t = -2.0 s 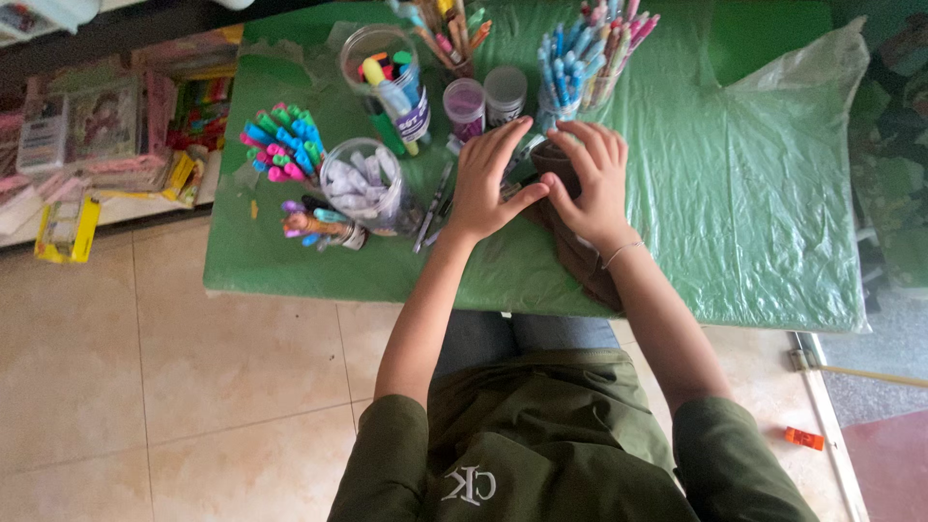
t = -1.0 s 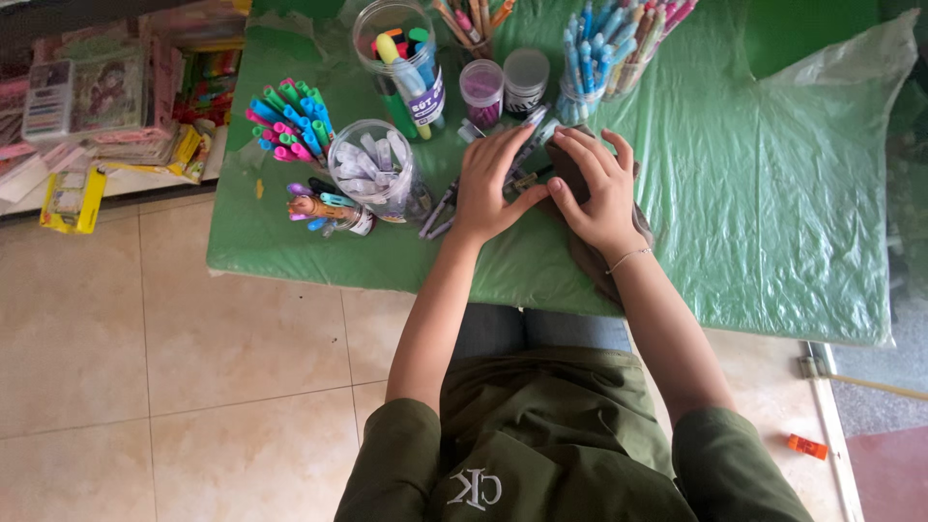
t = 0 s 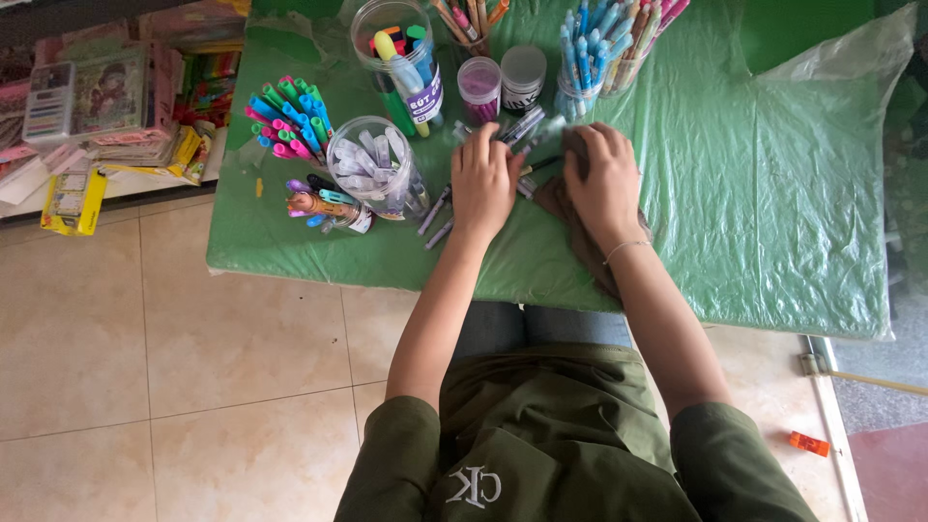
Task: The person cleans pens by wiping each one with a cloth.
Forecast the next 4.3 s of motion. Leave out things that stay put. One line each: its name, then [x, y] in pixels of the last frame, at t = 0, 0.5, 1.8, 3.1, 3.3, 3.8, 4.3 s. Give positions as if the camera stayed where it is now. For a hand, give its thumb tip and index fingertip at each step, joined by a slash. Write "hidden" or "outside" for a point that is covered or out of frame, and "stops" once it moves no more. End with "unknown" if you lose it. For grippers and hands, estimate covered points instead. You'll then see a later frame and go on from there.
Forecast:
brown cloth: [574, 220] [563, 226] [559, 231] [572, 233] [575, 234] [571, 233] [560, 241]
white and lilac pen: [508, 157] [525, 150] [531, 137] [551, 165] [553, 169] [552, 168] [549, 157]
left hand: [522, 153]/[505, 153] [532, 182]/[538, 157] [514, 166]/[512, 153] [529, 174]/[533, 156] stops
right hand: [572, 158]/[579, 130] [569, 160]/[598, 114] [568, 151]/[572, 117] [606, 137]/[590, 142] [595, 155]/[584, 141] [597, 153]/[578, 124] [576, 141]/[554, 125]

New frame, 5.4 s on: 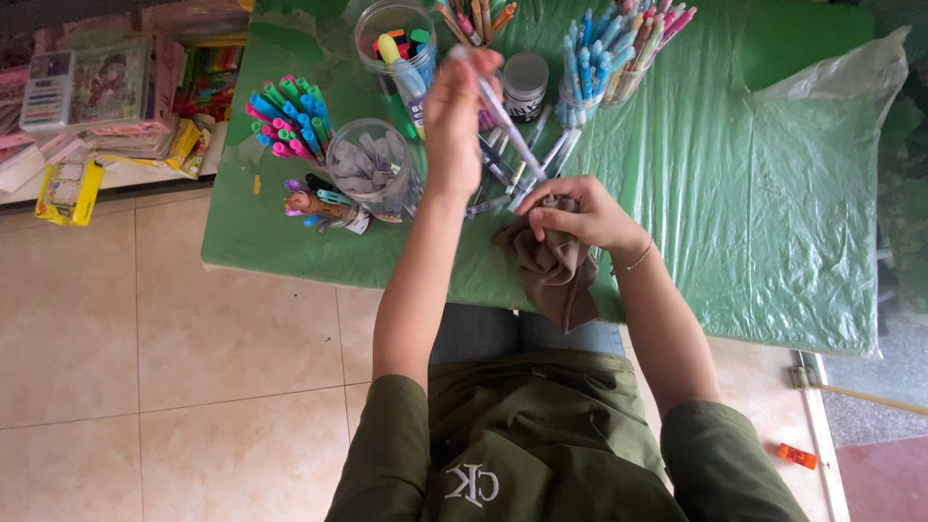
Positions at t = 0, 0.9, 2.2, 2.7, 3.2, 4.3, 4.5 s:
brown cloth: [555, 268] [530, 261] [519, 233] [486, 254] [478, 222] [569, 233] [565, 232]
slim pen with pale yellow end: hidden hidden hidden hidden [392, 118] [545, 150] [535, 145]
left hand: [463, 64]/[491, 65] [469, 172]/[464, 143] [362, 142]/[340, 131] [372, 173]/[361, 170] [380, 91]/[366, 80] [537, 162]/[541, 144] [521, 149]/[523, 132]
right hand: [535, 216]/[522, 209] [476, 170]/[472, 152] [500, 163]/[500, 119] [398, 185]/[383, 162] [474, 158]/[469, 103] [548, 154]/[555, 138] [547, 153]/[558, 142]

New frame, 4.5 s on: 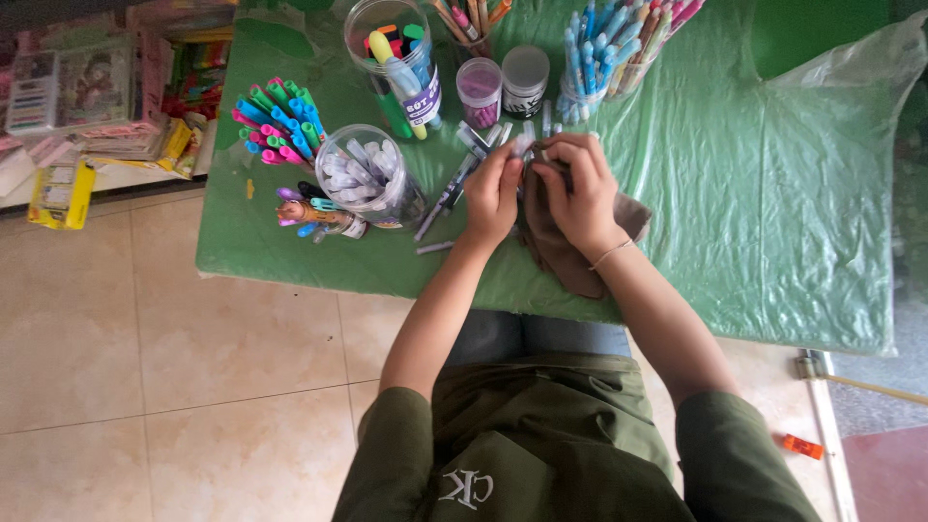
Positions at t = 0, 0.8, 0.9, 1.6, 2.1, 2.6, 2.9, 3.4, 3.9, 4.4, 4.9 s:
brown cloth: [563, 244] [567, 241] [564, 242] [568, 227] [578, 222] [573, 227] [558, 232] [565, 232] [554, 267] [553, 263] [570, 236]
slim pen with pale yellow end: [531, 154] [543, 175] [543, 172] [550, 151] [573, 167] [599, 148] [586, 147] [589, 151] [569, 190] [531, 197] [528, 172]
left hand: [517, 157]/[518, 139] [531, 178]/[533, 158] [532, 176]/[532, 154] [525, 169]/[528, 142] [556, 181]/[557, 169] [553, 180]/[559, 166] [548, 183]/[554, 160] [547, 172]/[552, 157] [579, 201]/[581, 175] [523, 198]/[537, 190] [491, 189]/[486, 173]
right hand: [543, 162]/[554, 151] [571, 158]/[563, 153] [557, 180]/[561, 160] [597, 135]/[604, 114] [631, 121]/[626, 109] [613, 126]/[603, 106] [573, 142]/[560, 125] [611, 126]/[599, 101] [538, 184]/[606, 109] [535, 221]/[536, 204] [578, 162]/[575, 137]

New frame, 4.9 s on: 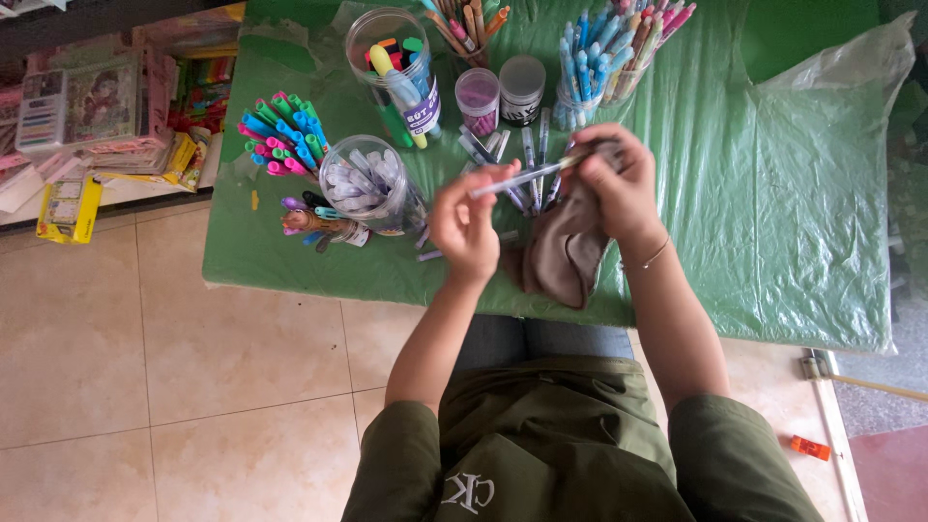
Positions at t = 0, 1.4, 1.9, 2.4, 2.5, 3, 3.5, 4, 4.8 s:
brown cloth: [568, 239] [607, 221] [569, 233] [622, 259] [596, 259] [500, 257] [482, 252] [545, 248] [590, 238]
slim pen with pale yellow end: [525, 177] [519, 166] [550, 168] stops
dark pen with clear cap: hidden hidden hidden hidden hidden hidden hidden [377, 167] [563, 187]
left hand: [490, 194]/[485, 179] [496, 184]/[490, 181] [552, 222]/[535, 183] [632, 213]/[640, 196] [586, 224]/[588, 211] [356, 197]/[351, 191] [361, 184]/[353, 188] [370, 164]/[385, 138] [563, 197]/[563, 179]
right hand: [573, 167]/[571, 143] [685, 137]/[675, 113] [568, 170]/[579, 146] [614, 211]/[610, 176] [571, 208]/[568, 169] [425, 202]/[418, 168] [394, 203]/[382, 172] [513, 181]/[497, 151] [572, 195]/[580, 185]

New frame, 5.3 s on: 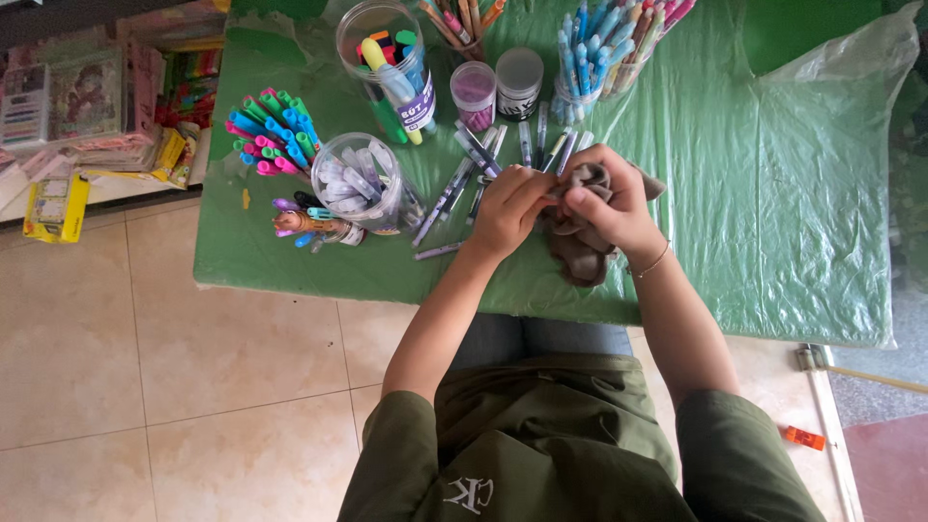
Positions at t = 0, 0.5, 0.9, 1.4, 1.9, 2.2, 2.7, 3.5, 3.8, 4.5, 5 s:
dark pen with clear cap: [558, 191] [557, 191] [551, 192] [509, 159] [527, 162] [527, 173] [516, 179] [495, 164] [519, 162] [487, 164] [481, 168]
left hand: [554, 194]/[551, 180] [558, 198]/[554, 180] [558, 197]/[554, 184] [510, 175]/[523, 150] [519, 172]/[531, 153] [526, 180]/[545, 157] [502, 182]/[523, 165] [482, 143]/[484, 141] [509, 158]/[521, 161] [461, 138]/[475, 144] [437, 138]/[457, 144]
right hand: [570, 192]/[570, 177] [570, 182]/[564, 172] [560, 198]/[549, 175] [575, 172]/[589, 147] [533, 191]/[545, 161] [522, 203]/[533, 156] [518, 206]/[525, 185] [524, 208]/[522, 209] [527, 194]/[523, 197] [521, 205]/[521, 211] [520, 214]/[521, 173]

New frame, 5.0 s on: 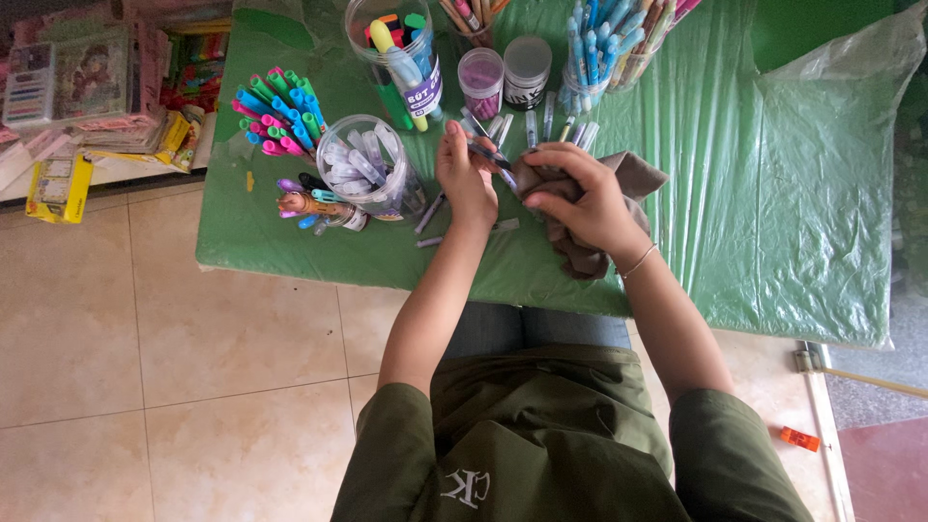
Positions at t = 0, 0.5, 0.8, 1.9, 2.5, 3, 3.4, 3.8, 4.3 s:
brown cloth: [586, 225] [582, 227] [572, 214] [498, 245] [490, 243] [513, 210] [600, 222] [592, 227] [584, 226]
dark pen with clear cap: [490, 157] [499, 154] [502, 137] hidden hidden hidden hidden hidden hidden
pen with translucent white cap: hidden hidden hidden hidden hidden [385, 115] [578, 155] [583, 169] [580, 171]
left hand: [447, 125]/[466, 132] [465, 120]/[485, 128] [516, 125]/[497, 138] [372, 156]/[355, 142] [370, 158]/[362, 148] [396, 125]/[368, 98] [575, 165]/[579, 142] [575, 180]/[576, 162] [573, 179]/[577, 159]
right hand: [529, 204]/[531, 161] [545, 185]/[546, 175] [550, 145]/[552, 135] [393, 170]/[373, 141] [391, 160]/[380, 139] [497, 97]/[482, 79] [618, 140]/[604, 123] [583, 180]/[576, 162] [586, 177]/[575, 164]

